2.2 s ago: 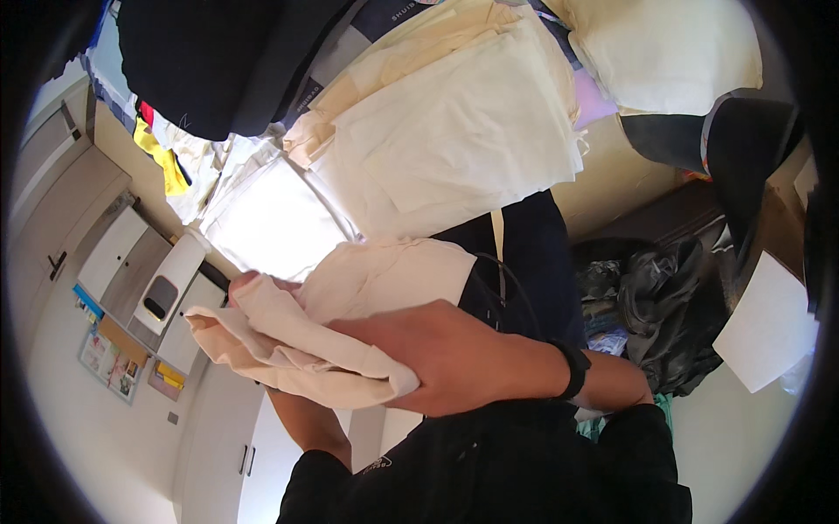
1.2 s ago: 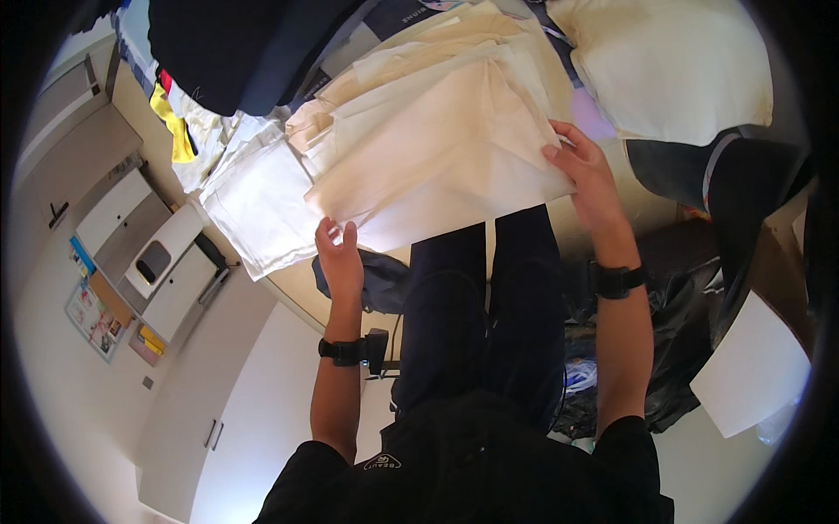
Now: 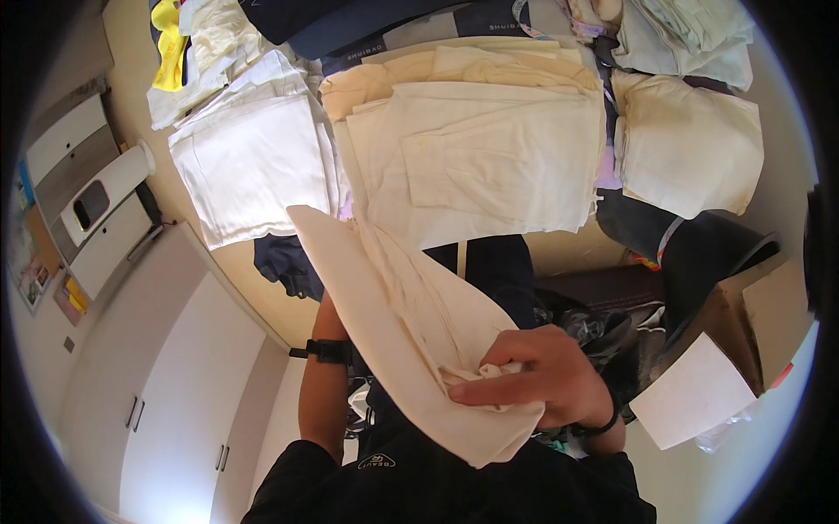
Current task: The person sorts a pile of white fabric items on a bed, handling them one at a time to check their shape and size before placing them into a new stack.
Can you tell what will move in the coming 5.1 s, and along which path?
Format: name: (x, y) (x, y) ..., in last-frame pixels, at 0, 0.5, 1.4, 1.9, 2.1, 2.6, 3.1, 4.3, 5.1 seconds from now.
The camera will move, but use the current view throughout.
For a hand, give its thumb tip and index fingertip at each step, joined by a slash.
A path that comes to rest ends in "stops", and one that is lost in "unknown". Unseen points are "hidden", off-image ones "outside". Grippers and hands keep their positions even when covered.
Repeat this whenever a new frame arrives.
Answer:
peach-cream fabric garment: (413, 334) (475, 212) (477, 156) (504, 158) (524, 163) (550, 224) (531, 206) (529, 194) (670, 299)
left hand: (368, 250)/(360, 225) (359, 234)/(353, 219) (350, 177)/(336, 165) (416, 139)/(416, 98) (495, 126)/(515, 93) (502, 185)/(514, 169) (481, 255)/(519, 252) (545, 260)/(565, 248) (542, 483)/(603, 463)
right hand: (506, 404)/(456, 391) (582, 230)/(577, 208) (581, 162)/(598, 134) (582, 178)/(589, 164) (586, 201)/(597, 179) (572, 273)/(598, 227) (566, 241)/(564, 224) (578, 226)/(575, 218) (720, 242)/(713, 218)

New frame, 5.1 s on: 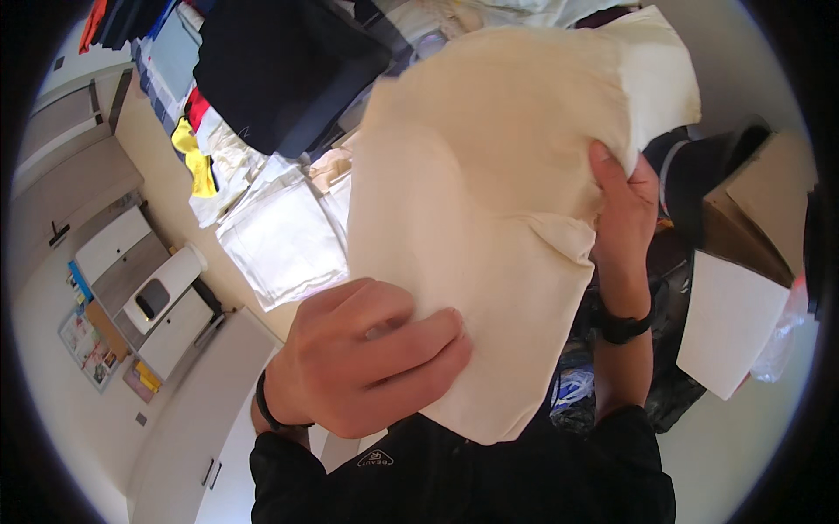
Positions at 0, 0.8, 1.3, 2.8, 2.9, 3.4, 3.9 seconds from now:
peach-cream fabric garment: (485, 210) (477, 135) (496, 128) (488, 138) (489, 139) (495, 131) (486, 134)
left hand: (415, 362)/(446, 336) (441, 244)/(462, 227) (477, 150)/(500, 138) (426, 95)/(411, 73) (426, 85)/(415, 61) (425, 75)/(436, 70) (417, 88)/(403, 72)
right hand: (588, 148)/(574, 134) (590, 149)/(585, 142) (580, 147)/(588, 137) (531, 160)/(526, 149) (529, 161)/(520, 147) (520, 165)/(506, 138) (542, 177)/(551, 159)

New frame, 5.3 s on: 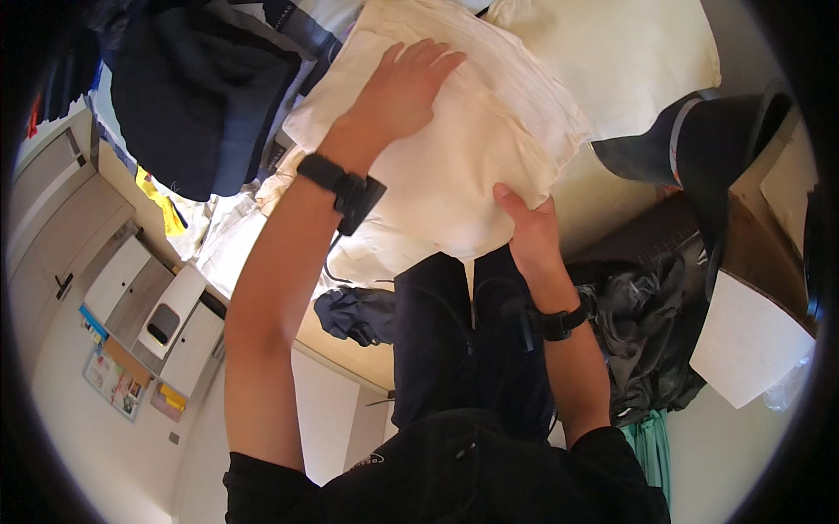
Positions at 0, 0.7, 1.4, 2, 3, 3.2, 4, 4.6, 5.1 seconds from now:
peach-cream fabric garment: (446, 138) (452, 138) (448, 134) (431, 133) (437, 127) (396, 170) (387, 281) (385, 212) (396, 197)
left hand: (418, 86)/(457, 53) (385, 50)/(403, 42) (377, 52)/(363, 17) (330, 124)/(290, 120) (302, 108)/(296, 88) (235, 176)/(226, 133) (306, 325)/(315, 323) (278, 186)/(296, 197) (310, 223)/(290, 229)
right hand: (499, 187)/(501, 163) (497, 204)/(494, 185) (463, 241)/(459, 222) (458, 260)/(463, 243) (491, 251)/(484, 240) (517, 297)/(526, 268) (488, 337)/(497, 302) (512, 174)/(498, 188) (493, 233)/(515, 226)

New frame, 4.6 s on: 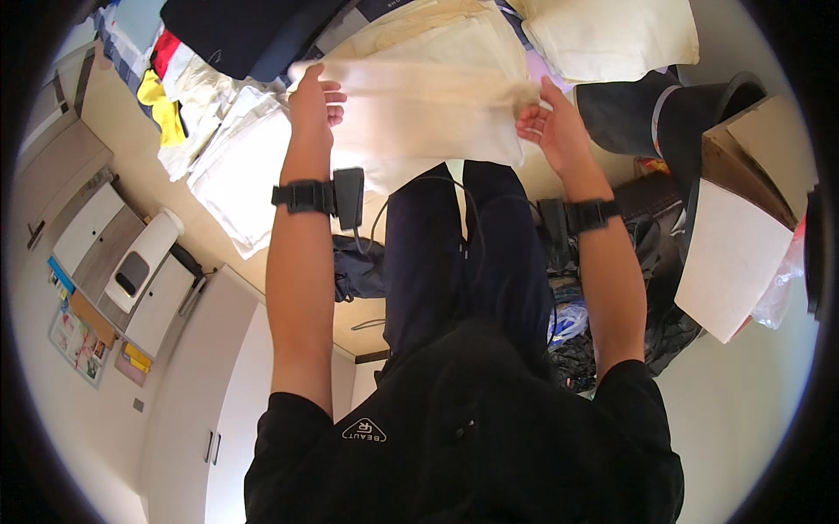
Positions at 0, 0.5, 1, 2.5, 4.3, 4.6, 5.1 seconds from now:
peach-cream fabric garment: (419, 111) (419, 112) (418, 107) (419, 116) (504, 54) stops
pale yellow fabric garment: (610, 37) (610, 37) (610, 37) (610, 37) (610, 37) (610, 37) (630, 22)
left hand: (323, 71)/(335, 88) (332, 126)/(305, 136) (332, 131)/(332, 134) (340, 154)/(330, 157) (497, 79)/(497, 47) (569, 31)/outside (579, 5)/outside
right hand: (543, 84)/(527, 98) (511, 145)/(525, 149) (515, 133)/(515, 135) (506, 65)/(519, 55) (647, 95)/(647, 83) (628, 80)/(636, 79) (634, 69)/(632, 69)

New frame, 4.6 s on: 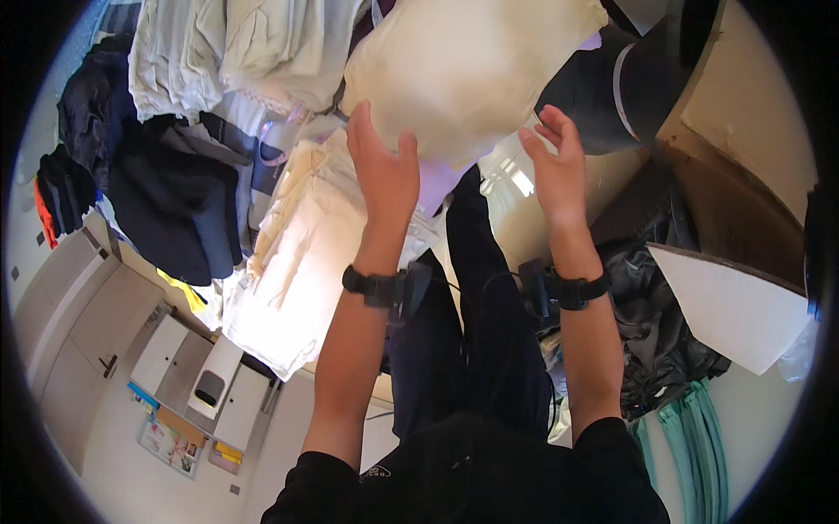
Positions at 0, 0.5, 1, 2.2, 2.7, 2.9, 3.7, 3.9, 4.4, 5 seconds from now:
pale yellow fabric garment: (465, 72) (487, 42) (483, 30) outside outside (345, 521) (270, 458) (260, 439) (238, 381) (290, 325)
left hand: (410, 127)/(368, 98) (417, 74)/(373, 48) (520, 138)/(517, 81) (429, 162)/(405, 129) (297, 376)/(281, 372) (294, 439)/(282, 438) (313, 464)/(302, 460) (294, 448)/(287, 444) (275, 417)/(262, 408) (300, 373)/(293, 368)
right hand: (516, 132)/(537, 111) (524, 103)/(530, 97) (565, 32)/(582, 33) unknown

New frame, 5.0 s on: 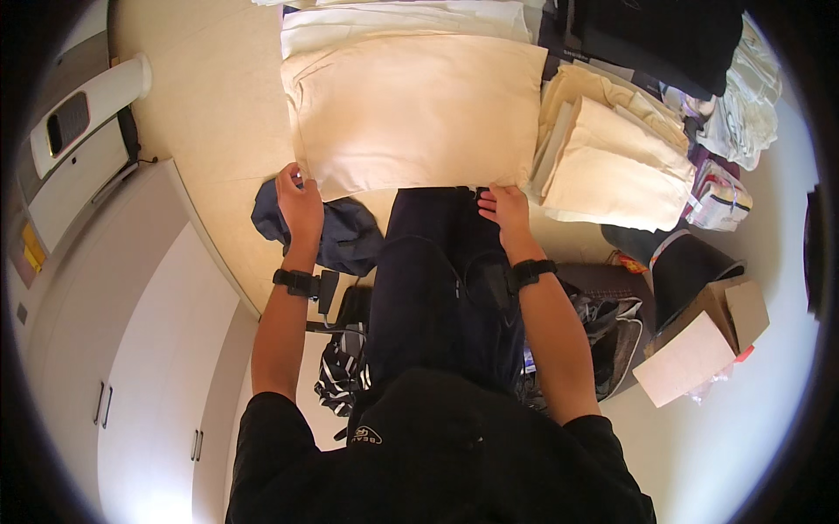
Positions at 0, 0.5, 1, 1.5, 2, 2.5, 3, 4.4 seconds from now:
pale yellow fabric garment: (413, 114) (418, 111) (439, 111) (449, 107) (382, 181) (389, 205) (592, 223) (603, 145)
left hand: (308, 180)/(297, 165) (382, 135)/(377, 106) (432, 54)/(434, 25) (413, 62)/(425, 53) (340, 66)/(359, 49) (347, 94)/(355, 85) (380, 119)/(391, 105) (509, 93)/(494, 72)
right hand: (491, 184)/(490, 187) (499, 157)/(528, 142) (498, 124)/(535, 125) (502, 136)/(511, 130) (450, 270)/(443, 211) (469, 297)/(470, 244) (644, 298)/(646, 284) (668, 179)/(673, 173)

